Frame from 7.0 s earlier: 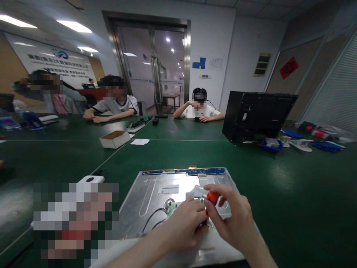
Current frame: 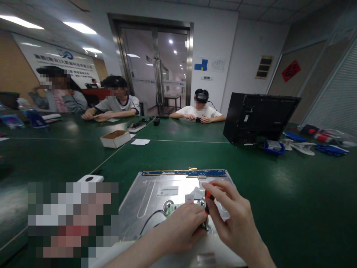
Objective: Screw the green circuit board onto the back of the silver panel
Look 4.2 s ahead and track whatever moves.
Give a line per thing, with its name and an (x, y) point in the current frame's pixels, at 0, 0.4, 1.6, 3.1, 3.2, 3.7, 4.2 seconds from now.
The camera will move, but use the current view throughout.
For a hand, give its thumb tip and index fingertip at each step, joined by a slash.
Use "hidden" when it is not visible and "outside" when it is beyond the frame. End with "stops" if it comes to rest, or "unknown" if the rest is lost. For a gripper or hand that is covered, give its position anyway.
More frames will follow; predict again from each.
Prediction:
right hand: (213, 201)/(202, 186) (209, 203)/(208, 191) (211, 203)/(203, 187) (210, 203)/(209, 190) stops

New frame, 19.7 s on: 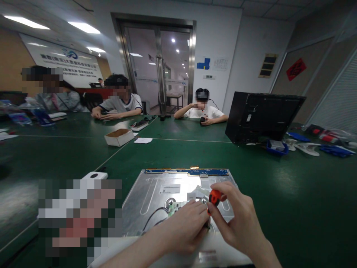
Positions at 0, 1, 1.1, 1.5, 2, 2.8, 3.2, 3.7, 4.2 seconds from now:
orange and black screwdriver: (213, 201) (233, 196) (245, 190) (235, 206) (227, 223) (241, 202) (257, 195) (272, 193) (293, 205)
silver display panel: (184, 211) (184, 211) (184, 211) (184, 211) (184, 214) (213, 209) (238, 206) (253, 201) (259, 195)
left hand: (205, 232)/(210, 227) (202, 218)/(204, 210) (194, 193)/(195, 195) (150, 215)/(156, 205) (140, 237)/(147, 211) (180, 232)/(180, 208) (213, 240)/(208, 209) (232, 228)/(223, 202) (243, 219)/(232, 196)
right hand: (213, 204)/(210, 192) (235, 197)/(233, 180) (246, 192)/(242, 172) (225, 203)/(228, 207) (227, 222)/(222, 215) (237, 198)/(239, 206) (247, 192)/(250, 196) (269, 193)/(266, 192) (282, 202)/(284, 206)

